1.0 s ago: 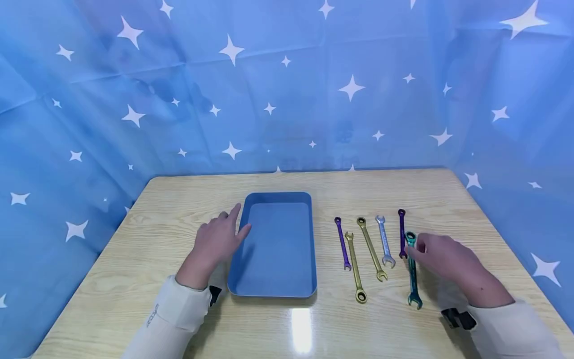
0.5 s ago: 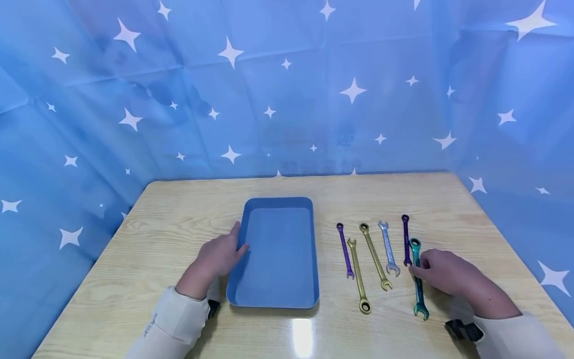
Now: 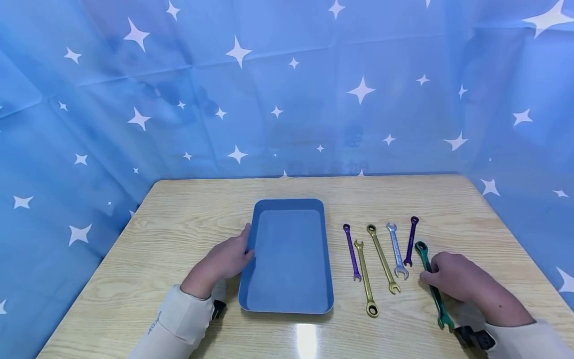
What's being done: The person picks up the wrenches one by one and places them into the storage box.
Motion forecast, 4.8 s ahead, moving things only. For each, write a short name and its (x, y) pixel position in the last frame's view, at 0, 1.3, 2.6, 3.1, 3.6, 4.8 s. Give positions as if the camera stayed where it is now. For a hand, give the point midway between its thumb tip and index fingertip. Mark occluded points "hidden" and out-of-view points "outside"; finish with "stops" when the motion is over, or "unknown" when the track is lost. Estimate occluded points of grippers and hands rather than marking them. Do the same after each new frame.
blue plastic storage tray: (287, 256) (303, 263) stops
green ratchet wrench: (434, 286) (434, 279) (332, 250) (316, 257) (310, 260) (306, 271)
left hand: (258, 236) (273, 240) stops
right hand: (438, 278) (436, 271) (341, 252) (324, 258) (318, 262) (318, 271)

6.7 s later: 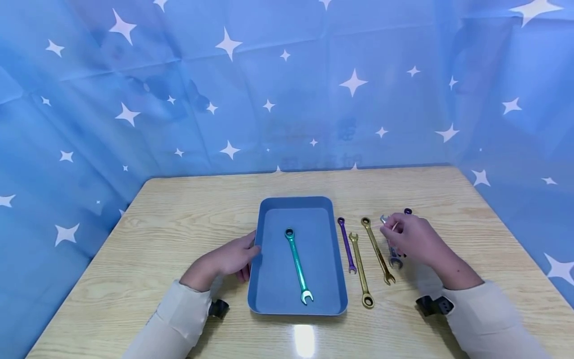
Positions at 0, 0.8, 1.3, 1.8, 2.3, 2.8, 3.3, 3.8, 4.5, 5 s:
larger purple ratchet wrench: (407, 213) (407, 230) stops
right hand: (389, 233) (409, 235) (411, 243) (412, 248) (412, 248) (415, 249) stops

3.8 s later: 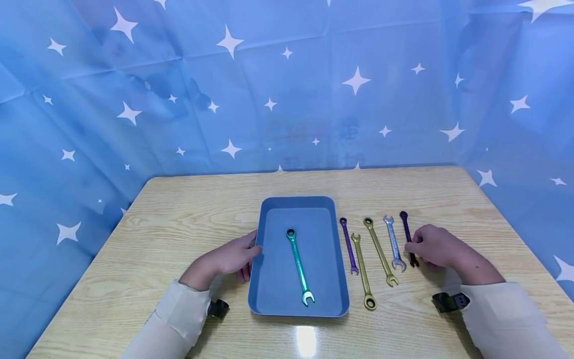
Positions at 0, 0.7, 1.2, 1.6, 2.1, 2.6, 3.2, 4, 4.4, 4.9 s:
larger purple ratchet wrench: (408, 238) (409, 238) (412, 238) (411, 238) (411, 237) (411, 233) (402, 220) (389, 217) (383, 221) (378, 226)
right hand: (418, 252) (420, 250) (421, 248) (420, 249) (421, 248) (420, 241) (413, 229) (393, 226) (387, 229) (384, 233)

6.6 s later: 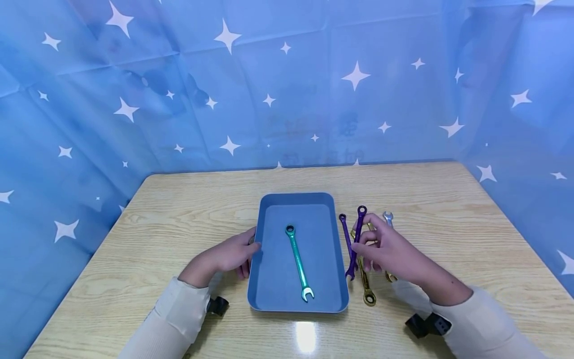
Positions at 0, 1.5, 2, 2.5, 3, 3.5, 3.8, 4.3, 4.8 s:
larger purple ratchet wrench: (356, 242) (345, 253) (339, 254) (327, 259) (322, 265) (321, 267) (322, 269) stops
right hand: (362, 237) (354, 250) (349, 249) (336, 251) (330, 256) (329, 258) stops

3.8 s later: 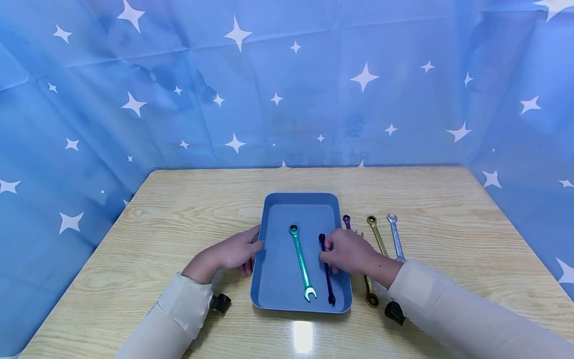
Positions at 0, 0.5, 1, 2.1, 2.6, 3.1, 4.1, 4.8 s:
right hand: (334, 259) (333, 262) (333, 262) (354, 244) (369, 238) (389, 235) (405, 245) (405, 249)

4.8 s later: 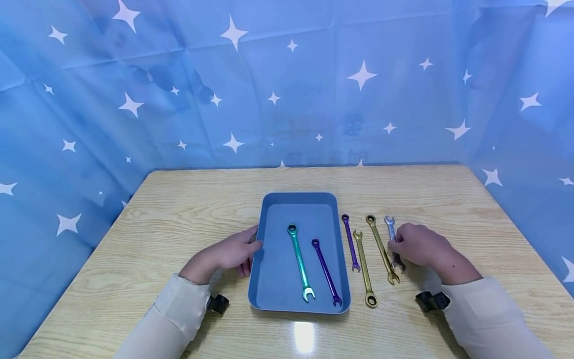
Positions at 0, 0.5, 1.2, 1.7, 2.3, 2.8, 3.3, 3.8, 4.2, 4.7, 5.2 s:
silver open-end wrench: (395, 243) (392, 244) (392, 247) (392, 248) (395, 250) (394, 248) (397, 247) (393, 245) (385, 239) (375, 233) (365, 233)
right hand: (404, 248) (402, 249) (404, 251) (403, 251) (405, 251) (404, 251) (407, 249) (405, 247) (398, 242) (387, 237) (375, 238)

